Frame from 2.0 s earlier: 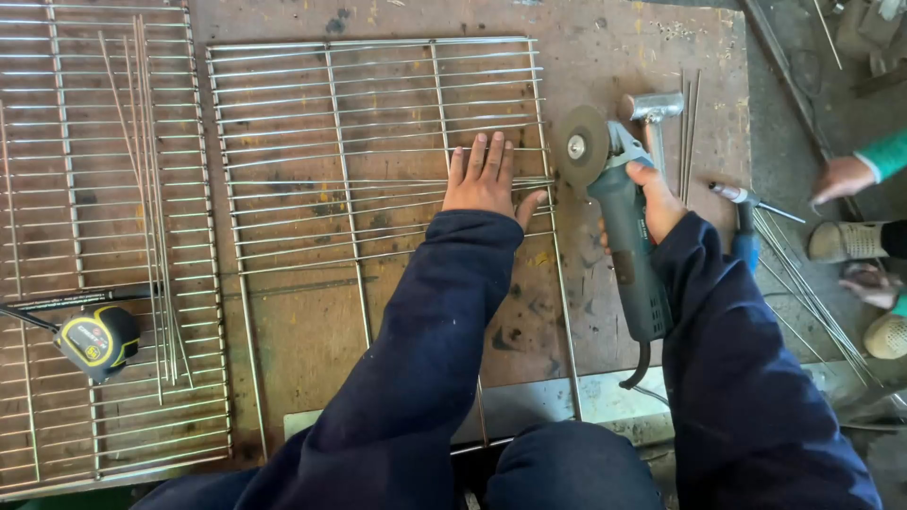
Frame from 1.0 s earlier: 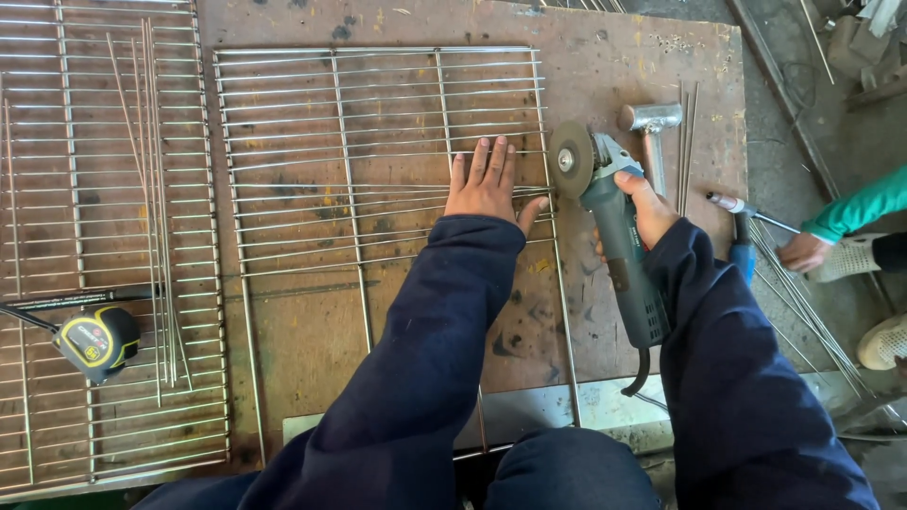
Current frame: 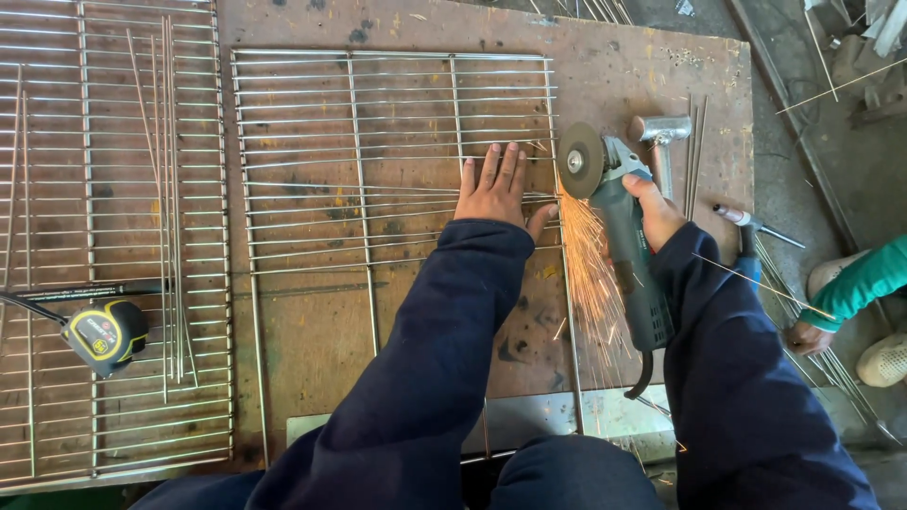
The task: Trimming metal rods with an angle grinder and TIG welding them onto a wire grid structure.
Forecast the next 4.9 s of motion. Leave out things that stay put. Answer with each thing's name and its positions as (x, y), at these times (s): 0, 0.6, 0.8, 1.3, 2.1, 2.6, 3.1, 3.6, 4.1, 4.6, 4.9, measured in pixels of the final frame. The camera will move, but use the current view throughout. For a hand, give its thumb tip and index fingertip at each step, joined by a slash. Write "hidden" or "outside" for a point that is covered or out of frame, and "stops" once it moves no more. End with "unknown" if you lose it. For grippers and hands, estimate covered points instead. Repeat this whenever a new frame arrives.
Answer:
angle grinder: (624, 235) (624, 235) (629, 231) (630, 228) (630, 224) (630, 223) (631, 220) (629, 218) (626, 216) stops
left hand: (558, 209)/(522, 154) (558, 208)/(522, 154) (558, 207)/(523, 156) (553, 190)/(518, 136) (545, 187)/(518, 145) (547, 188)/(520, 142) (545, 183)/(515, 148) (504, 169)/(506, 128) stops
right hand: (590, 162)/(604, 193) (595, 179)/(592, 208) (629, 175)/(605, 216) (623, 180)/(608, 205) (624, 171)/(608, 206) (624, 166)/(612, 204) (619, 166)/(606, 205) (617, 163)/(604, 195) (616, 158)/(602, 196) (613, 159)/(598, 198) (608, 155)/(598, 192)

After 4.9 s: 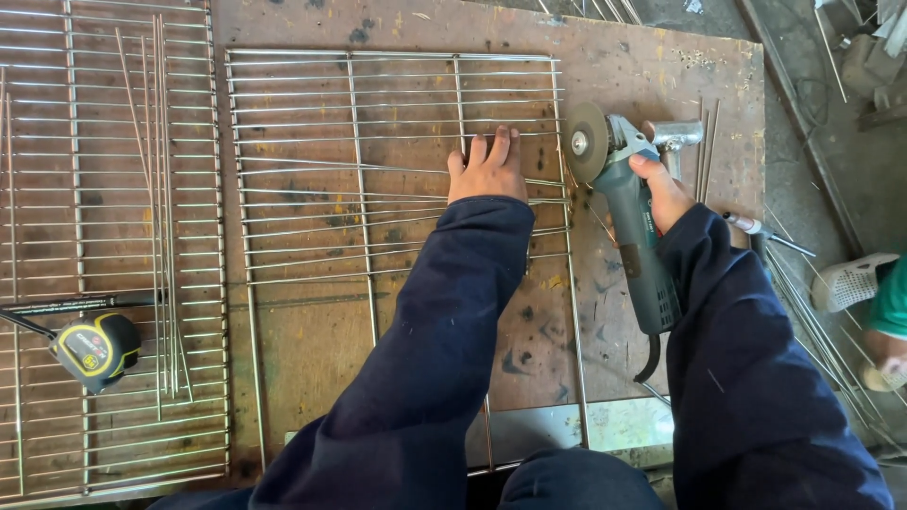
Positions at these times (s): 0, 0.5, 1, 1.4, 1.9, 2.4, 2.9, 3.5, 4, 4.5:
right hand: (614, 161)/(603, 198) (618, 161)/(605, 201) (613, 156)/(604, 193) (640, 150)/(615, 193) (638, 150)/(606, 192) (620, 154)/(604, 194) (630, 153)/(606, 196) (629, 155)/(609, 196) (619, 154)/(607, 193) (612, 155)/(608, 186)

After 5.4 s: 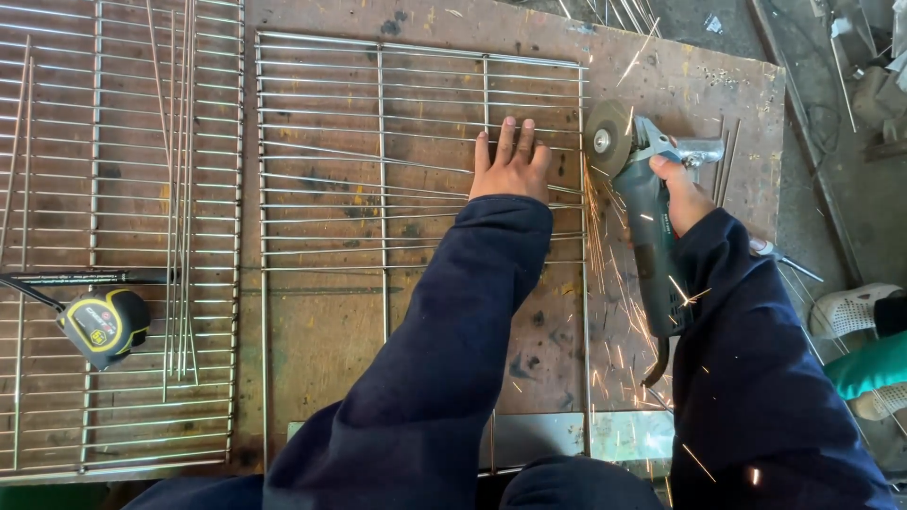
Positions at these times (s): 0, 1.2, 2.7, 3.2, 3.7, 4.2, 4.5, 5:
angle grinder: (648, 215) (658, 210) (651, 205) (654, 198) (652, 195) (658, 197) (656, 197) (651, 193)
left hand: (538, 179)/(539, 152) (559, 138)/(551, 99) (565, 146)/(545, 111) (566, 147)/(546, 112) (565, 148)/(544, 113) (569, 148)/(547, 112) (564, 123)/(545, 122) (549, 135)/(550, 125)
right hand: (616, 144)/(639, 176) (667, 156)/(637, 195) (642, 155)/(629, 187) (618, 128)/(634, 152) (625, 121)/(644, 141) (674, 142)/(640, 184) (670, 142)/(636, 182) (659, 139)/(633, 175)

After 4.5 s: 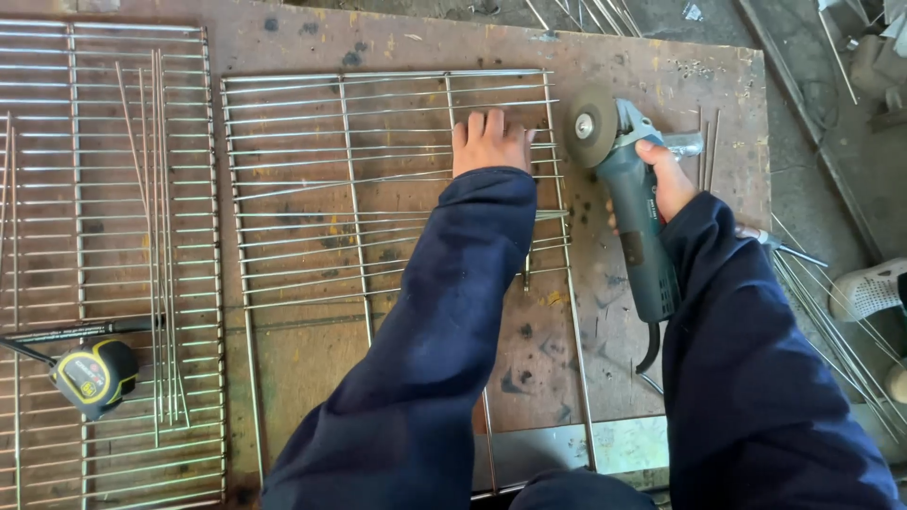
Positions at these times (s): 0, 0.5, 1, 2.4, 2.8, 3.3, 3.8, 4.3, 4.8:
angle grinder: (631, 201) (624, 198) (622, 195) (622, 181) (623, 179) (623, 179) (646, 168) (627, 205) (624, 215)
left hand: (530, 136)/(511, 136) (517, 148)/(516, 139) (514, 155)/(517, 141) (515, 155)/(519, 144) (514, 151)/(518, 141) (514, 155)/(518, 142) (519, 147)/(516, 132) (523, 147)/(517, 109) (524, 145)/(518, 109)
right hand: (637, 145)/(609, 188) (624, 144)/(604, 181) (615, 137)/(605, 176) (586, 119)/(606, 148) (584, 111)/(613, 138) (601, 114)/(605, 152) (691, 109)/(622, 157) (685, 171)/(614, 172) (674, 178)/(607, 185)

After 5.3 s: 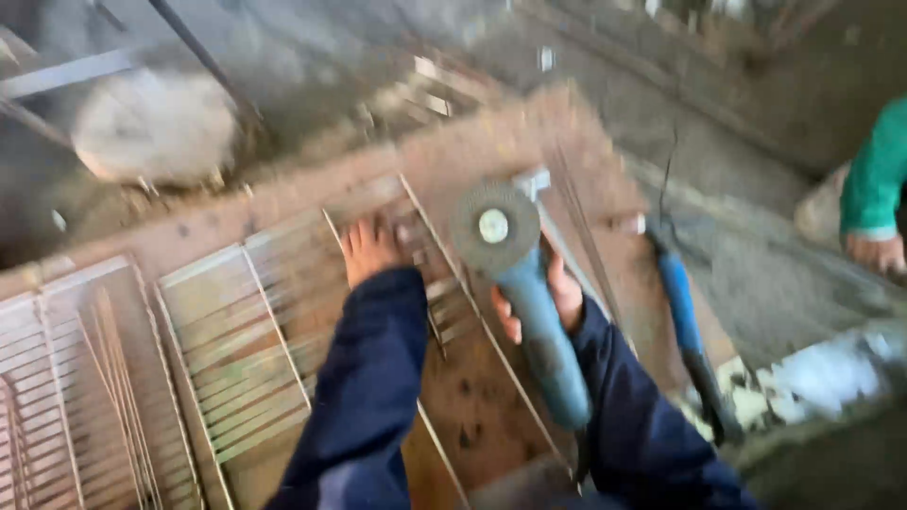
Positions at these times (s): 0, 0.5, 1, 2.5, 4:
angle grinder: (530, 302) (546, 308) (558, 300) (523, 249) (478, 231)
left hand: (401, 229)/(385, 221) (409, 244)/(379, 221) (415, 245)/(385, 222) (417, 240)/(373, 213) (421, 239)/(387, 233)
right hand: (567, 254)/(498, 307) (584, 278)/(513, 290) (607, 271)/(535, 294) (521, 199)/(498, 240) (448, 186)/(456, 228)

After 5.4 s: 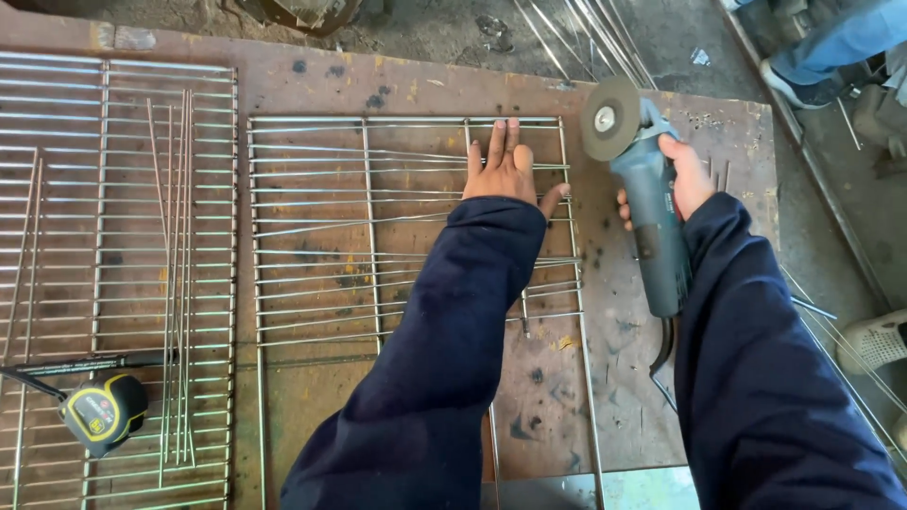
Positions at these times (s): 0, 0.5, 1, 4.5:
angle grinder: (646, 195) (637, 200) (636, 202) outside
right hand: (658, 137)/(619, 183) (642, 139)/(608, 187) (638, 140)/(606, 189) outside

